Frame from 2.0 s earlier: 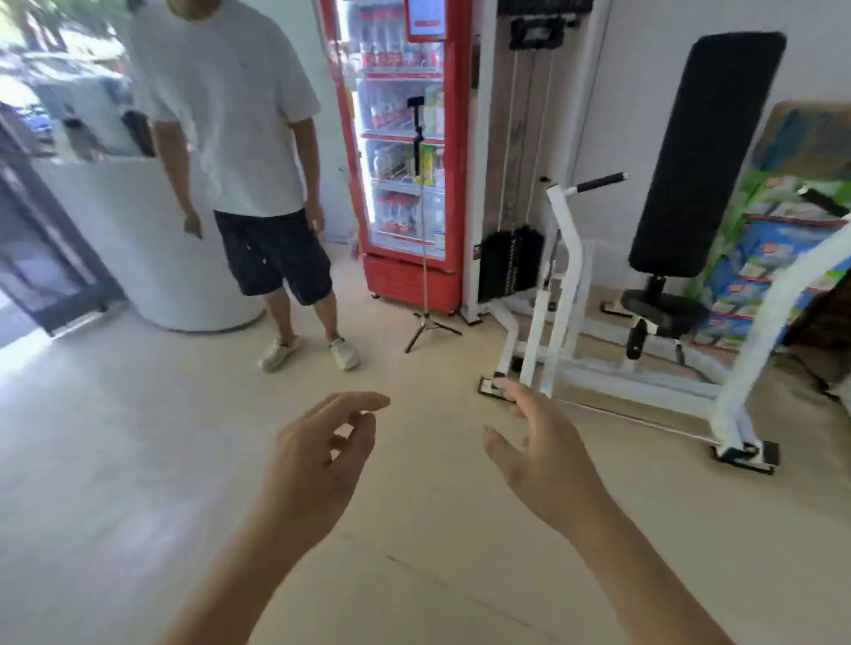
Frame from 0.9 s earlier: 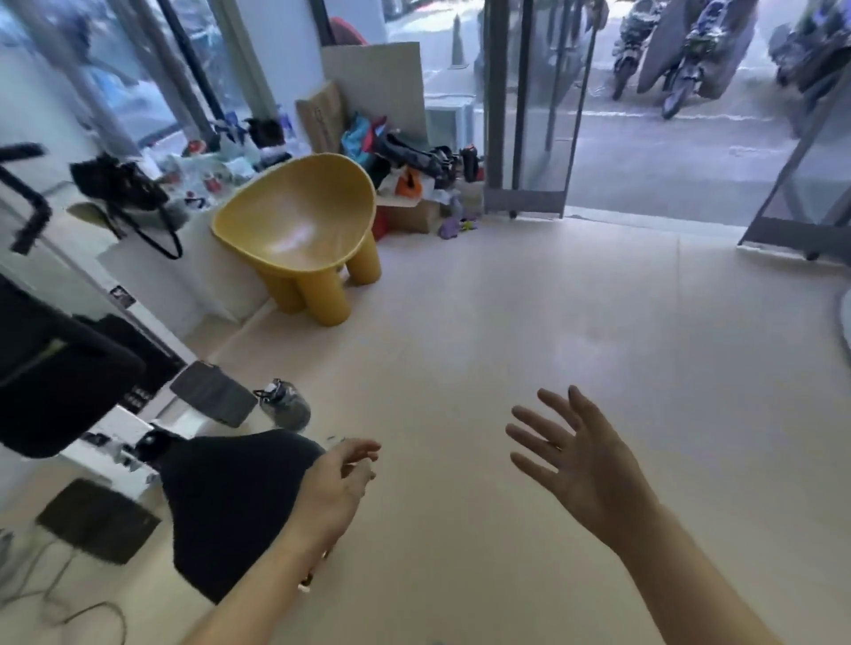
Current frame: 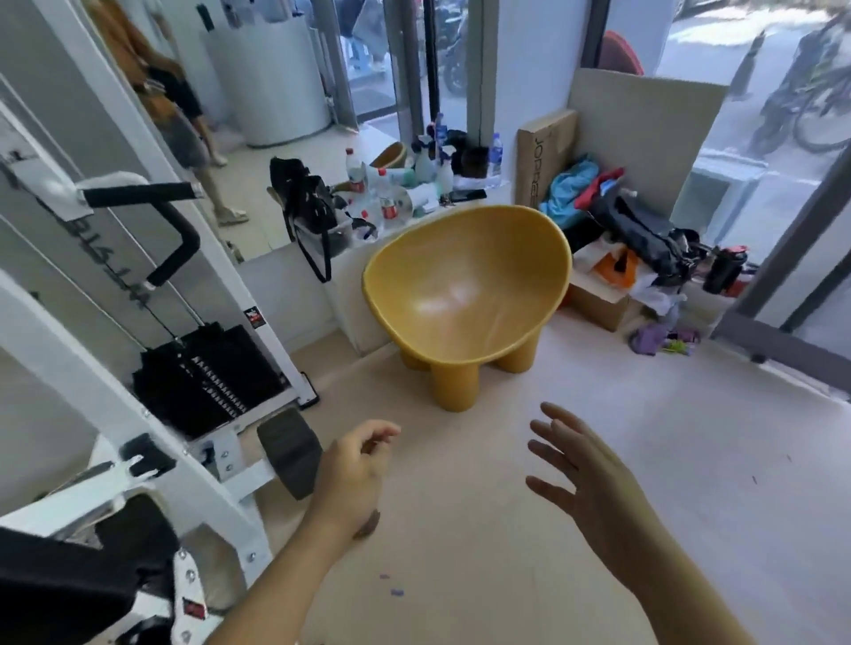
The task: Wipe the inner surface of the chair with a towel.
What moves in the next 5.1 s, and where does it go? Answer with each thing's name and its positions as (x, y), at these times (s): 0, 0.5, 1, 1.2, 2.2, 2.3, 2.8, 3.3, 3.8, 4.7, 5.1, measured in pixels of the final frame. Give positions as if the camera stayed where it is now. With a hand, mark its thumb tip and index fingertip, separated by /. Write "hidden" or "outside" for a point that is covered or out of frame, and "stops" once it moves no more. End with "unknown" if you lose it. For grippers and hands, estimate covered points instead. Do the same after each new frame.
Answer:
dark grey and green towel: (33, 565) (33, 565) outside outside (495, 299) (529, 280) (594, 232) (597, 200) (586, 195) (560, 311) (551, 309)
left hand: (385, 444)/(404, 431) (254, 361)/(258, 347) outside outside (528, 188)/(523, 184) (552, 176)/(545, 177) (574, 202)/(566, 205) (584, 134)/(599, 136) (572, 150)/(572, 167) (541, 329)/(529, 321) (530, 335)/(534, 333)
right hand: (554, 425)/(538, 403) (305, 294)/(300, 280) (47, 364)/(36, 367) outside (513, 246)/(503, 226) (547, 242)/(541, 243) (619, 150)/(610, 162) (630, 120)/(636, 116) (604, 116)/(581, 137) (551, 290)/(551, 290) (540, 302)/(533, 296)

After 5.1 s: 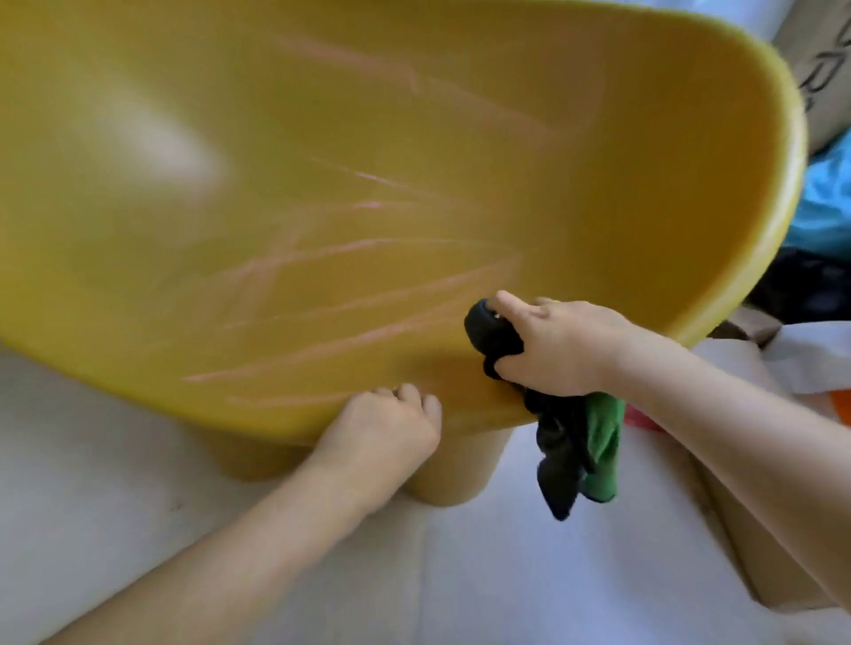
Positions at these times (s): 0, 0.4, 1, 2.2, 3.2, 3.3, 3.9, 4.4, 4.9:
dark grey and green towel: (565, 412) (654, 498) (667, 494) (591, 493) (590, 470) (644, 477) (597, 530) (376, 530) (385, 513)
left hand: (355, 442)/(385, 442) (450, 548)/(457, 559) (464, 557)/(495, 517) (441, 531)/(457, 487) (576, 564)/(515, 479) (567, 525)/(534, 473) (465, 543)/(477, 517) (270, 581)/(250, 550) (144, 611)/(151, 553)
right hand: (492, 352)/(490, 321) (622, 376)/(631, 378) (629, 394)/(624, 395) (566, 394)/(551, 378) (561, 369)/(518, 347) (641, 278)/(611, 222) (539, 474)/(527, 467) (375, 476)/(352, 462) (360, 468)/(359, 447)

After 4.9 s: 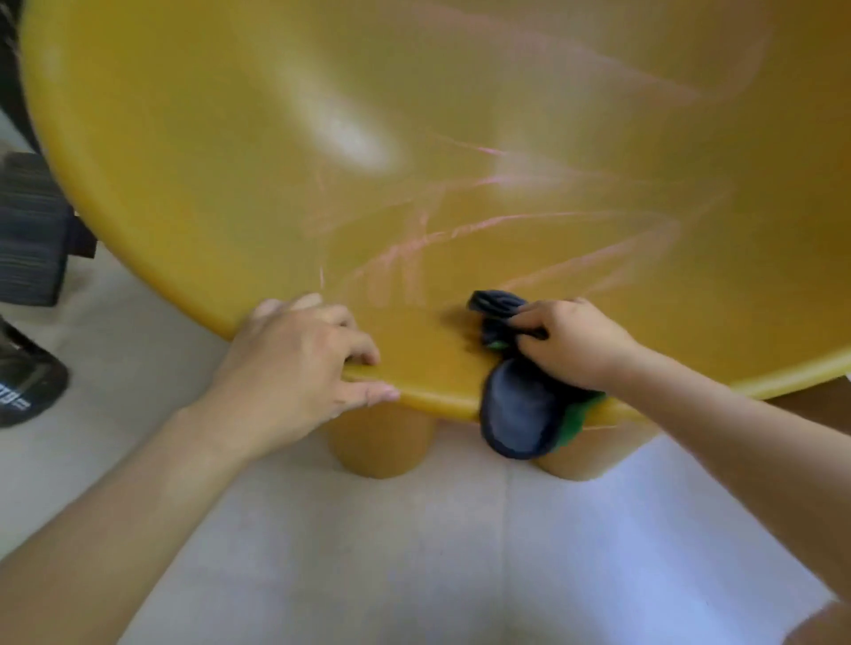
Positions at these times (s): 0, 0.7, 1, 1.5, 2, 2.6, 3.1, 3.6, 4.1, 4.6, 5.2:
dark grey and green towel: (528, 379) (329, 321) (567, 331) (506, 310) (451, 330) (376, 309) (277, 250) (305, 310) (537, 357) (604, 341) (654, 287)
left hand: (399, 389)/(371, 370) (314, 357)/(286, 340) (328, 323)/(280, 330) (350, 291)/(333, 295) (342, 299)/(344, 280) (192, 251)/(203, 262) (194, 263)/(184, 279) (264, 229)/(282, 241) (465, 305)/(453, 290) (601, 266)/(587, 273) (656, 272)/(633, 275)
right hand: (513, 337)/(499, 331) (286, 280)/(282, 251) (551, 307)/(539, 301) (499, 270)/(500, 274) (401, 325)/(372, 273) (337, 249)/(345, 255) (251, 212)/(252, 185) (268, 262)/(255, 266) (483, 319)/(469, 314) (559, 296)/(564, 301) (698, 184)/(674, 183)

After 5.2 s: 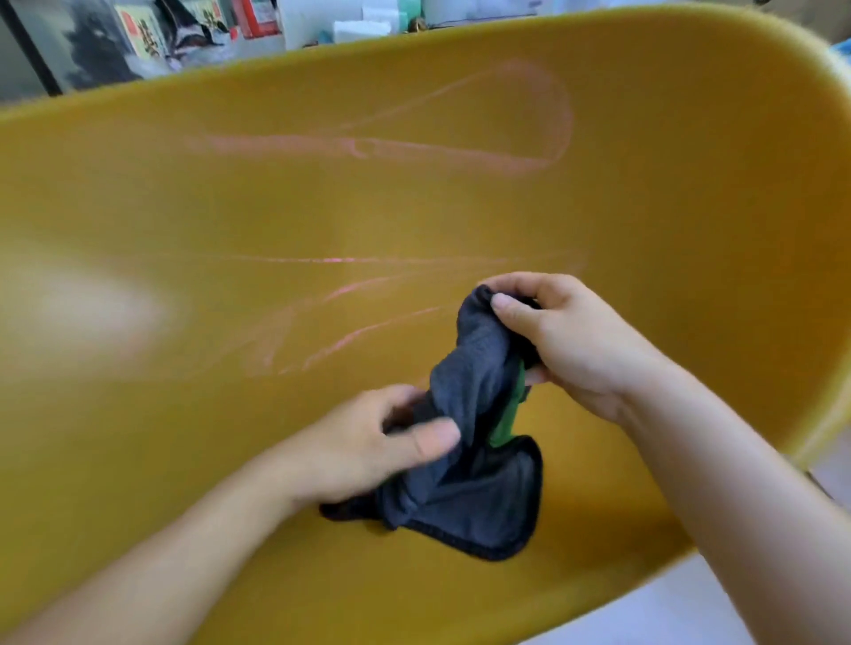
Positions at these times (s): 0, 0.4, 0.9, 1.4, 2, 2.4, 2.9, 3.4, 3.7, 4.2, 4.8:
dark grey and green towel: (468, 439) (393, 457) (363, 458) (91, 190) (275, 527) (353, 470) (437, 419) (476, 399) (450, 361) (338, 413) (227, 467)
left hand: (455, 430)/(455, 415) (329, 342)/(370, 379) (262, 399)/(293, 395) outside (192, 499)/(231, 472) (318, 465)/(357, 440) (340, 418)/(347, 410) (371, 422)/(378, 367) (353, 458)/(372, 409) (260, 454)/(273, 393) (311, 380)/(319, 396)
right hand: (491, 299)/(466, 301) (431, 352)/(437, 377) (437, 411)/(434, 416) (303, 131)/(296, 113) (349, 446)/(337, 407) (389, 473)/(385, 448) (354, 433)/(354, 395) (429, 365)/(425, 342) (412, 342)/(408, 315) (292, 388)/(299, 370) (314, 390)/(300, 395)

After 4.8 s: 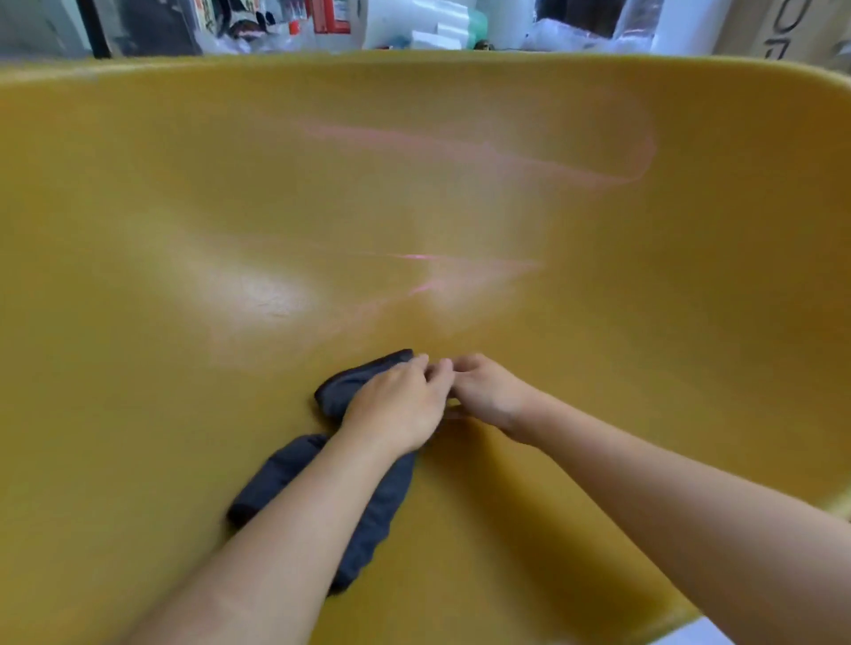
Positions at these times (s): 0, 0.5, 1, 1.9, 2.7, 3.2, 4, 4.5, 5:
dark grey and green towel: (348, 459) (312, 458) (344, 527) (146, 455) (162, 278) (68, 301) (99, 253) (286, 358) (327, 403)
left hand: (441, 368)/(435, 387) (397, 380)/(395, 344) (390, 445)/(404, 405) (64, 394)/(112, 357) outside outside outside/(2, 71) (91, 127)/(26, 46) (87, 153)/(34, 52)
right hand: (438, 379)/(418, 385) (501, 372)/(487, 344) (408, 391)/(393, 354) (187, 386)/(165, 336) (102, 224)/(133, 197) outside/(5, 182) (33, 133)/(29, 103) (217, 418)/(186, 381) (216, 400)/(211, 352)

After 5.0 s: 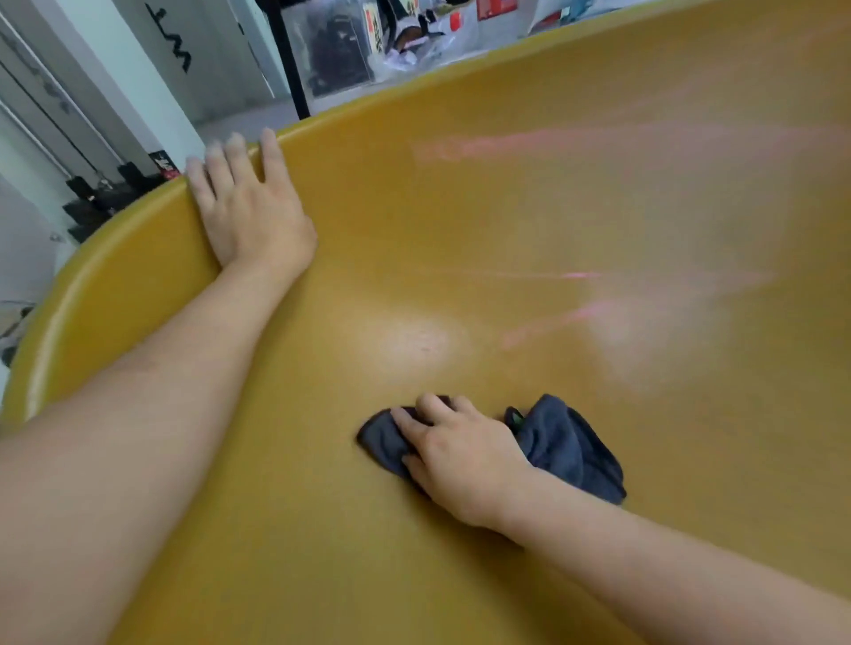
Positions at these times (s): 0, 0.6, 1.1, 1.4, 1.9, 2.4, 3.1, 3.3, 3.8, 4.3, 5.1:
dark grey and green towel: (505, 450) (691, 487) (554, 485) (445, 324) (498, 357) (506, 374) (354, 184) (461, 346) (458, 334) (430, 278) (432, 331)
left hand: (299, 209)/(263, 131) (561, 393)/(563, 403) (661, 541)/(612, 437) (504, 325)/(474, 277) (558, 385)/(549, 334) (535, 422)/(561, 380) (403, 208)/(385, 152) (470, 385)/(492, 347) (482, 371)/(501, 302) (384, 91)/(385, 87) (391, 111)/(383, 82)
right hand: (402, 437)/(395, 386) (626, 416)/(644, 396) (691, 404)/(664, 367) (641, 407)/(613, 372) (601, 411)/(590, 381) (603, 412)/(596, 389) (565, 418)/(571, 400) (551, 398)/(553, 383) (494, 314)/(496, 263) (390, 223)/(390, 214) (398, 273)/(392, 267)

